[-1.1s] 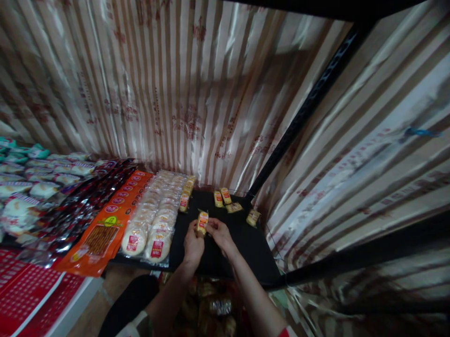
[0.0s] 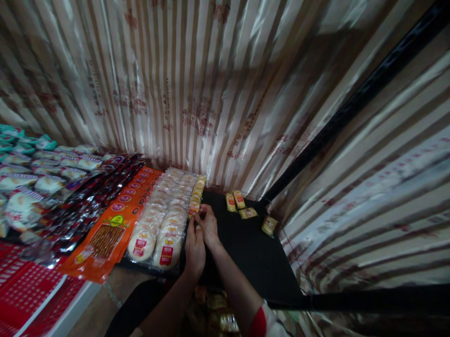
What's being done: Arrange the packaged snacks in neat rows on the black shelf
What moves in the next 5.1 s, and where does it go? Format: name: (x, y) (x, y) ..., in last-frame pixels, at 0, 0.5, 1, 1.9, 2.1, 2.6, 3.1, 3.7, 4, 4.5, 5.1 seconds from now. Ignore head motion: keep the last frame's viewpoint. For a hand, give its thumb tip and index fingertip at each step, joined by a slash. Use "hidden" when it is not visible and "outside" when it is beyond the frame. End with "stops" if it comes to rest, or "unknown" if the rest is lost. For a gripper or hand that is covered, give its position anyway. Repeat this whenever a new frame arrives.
small yellow snack packet: hidden hidden hidden hidden hidden hidden (213, 295) (206, 251) (200, 229) (192, 220) (192, 218)
left hand: (197, 227)/(196, 217) (196, 226)/(196, 217) (196, 226)/(195, 217) (207, 320)/(213, 308) (211, 335)/(212, 309) (205, 334)/(209, 302) (210, 306)/(212, 299) (199, 271)/(199, 256) (201, 259)/(202, 242) (198, 242)/(196, 228) (197, 238)/(195, 226)
right hand: (196, 214)/(198, 209) (197, 211)/(198, 209) (197, 215)/(199, 209) (225, 310)/(217, 303) (221, 313)/(213, 295) (226, 324)/(217, 318) (228, 296)/(224, 287) (210, 265)/(208, 255) (203, 238)/(202, 231) (197, 228)/(194, 221) (197, 229)/(196, 225)

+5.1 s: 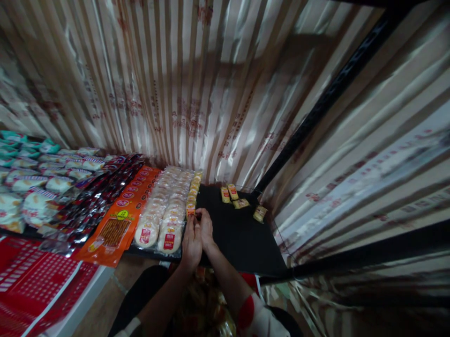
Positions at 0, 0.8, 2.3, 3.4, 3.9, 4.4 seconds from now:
small yellow snack packet: (225, 195) (226, 193) (217, 193) (208, 179) stops
small yellow snack packet: (233, 192) (233, 192) (233, 192) (233, 192) (234, 188) (224, 189)
left hand: (196, 225)/(193, 216) (206, 225)/(206, 219) (212, 203)/(213, 199) unknown
right hand: (196, 219)/(195, 215) (223, 204)/(222, 196) (215, 202)/(218, 200) (209, 191)/(207, 188) (231, 192)/(235, 186) (225, 194)/(227, 188)

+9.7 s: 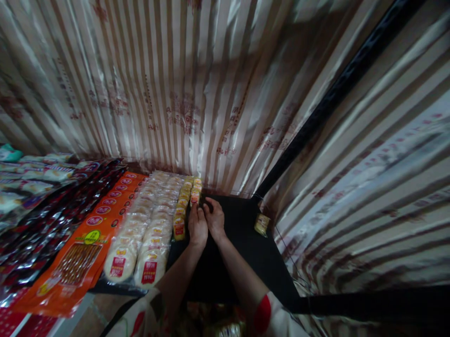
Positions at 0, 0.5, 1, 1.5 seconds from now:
small yellow snack packet: (262, 224) (241, 223) (220, 222) (210, 224)
left hand: (198, 209)/(197, 202) (206, 218)/(207, 211) (212, 233)/(210, 218) (206, 228)/(205, 225)
right hand: (206, 205)/(205, 199) (255, 227)/(252, 219) (226, 227)/(221, 219) (213, 228)/(214, 223)

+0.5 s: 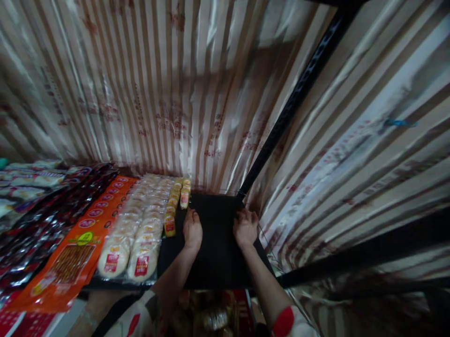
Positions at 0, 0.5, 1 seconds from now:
small yellow snack packet: (226, 218) (207, 218) (199, 220)
left hand: (194, 214)/(195, 208) (200, 227)/(198, 214) (194, 224)/(194, 221)
right hand: (238, 220)/(236, 214) (212, 221)/(207, 214) (200, 222)/(201, 218)

